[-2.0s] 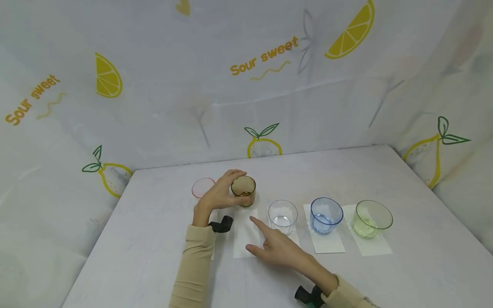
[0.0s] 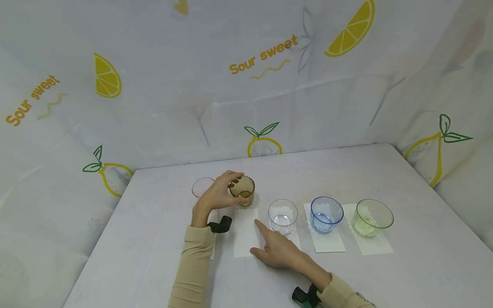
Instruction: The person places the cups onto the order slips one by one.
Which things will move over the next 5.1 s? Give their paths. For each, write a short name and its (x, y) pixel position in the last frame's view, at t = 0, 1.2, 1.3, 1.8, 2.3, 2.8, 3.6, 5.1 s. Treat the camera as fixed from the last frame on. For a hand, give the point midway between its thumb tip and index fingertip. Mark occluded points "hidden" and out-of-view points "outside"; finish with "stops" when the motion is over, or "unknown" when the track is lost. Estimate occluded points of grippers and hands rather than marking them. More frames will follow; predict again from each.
amber cup: (243, 191) (239, 205) (239, 207) (238, 211) (238, 216) (240, 218) stops
left hand: (252, 188) (249, 203) (249, 205) (248, 211) (248, 217) (249, 219) (253, 220) (250, 208)

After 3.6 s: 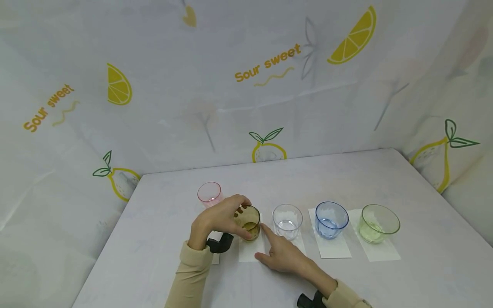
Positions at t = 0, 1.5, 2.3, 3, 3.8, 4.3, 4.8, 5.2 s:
pink cup: (211, 196) (211, 196) (211, 196) (211, 196) (211, 196) (210, 197) (209, 197) (206, 208)
left hand: (257, 224) (255, 211) (218, 188) (218, 190) unknown
right hand: (264, 241) (264, 240) (246, 231) (223, 236) (221, 243) stops

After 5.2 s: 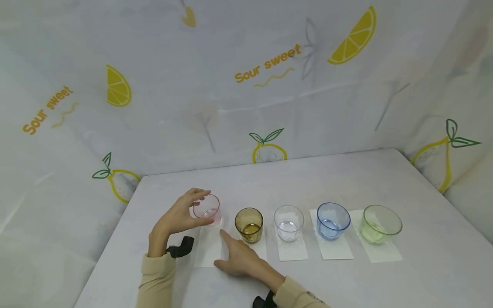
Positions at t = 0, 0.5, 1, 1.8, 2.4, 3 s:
pink cup: (206, 210) (204, 213) (202, 217) (202, 224) (204, 227) (205, 227)
left hand: (217, 205) (214, 211) (213, 214) (214, 221) (214, 226) (214, 228)

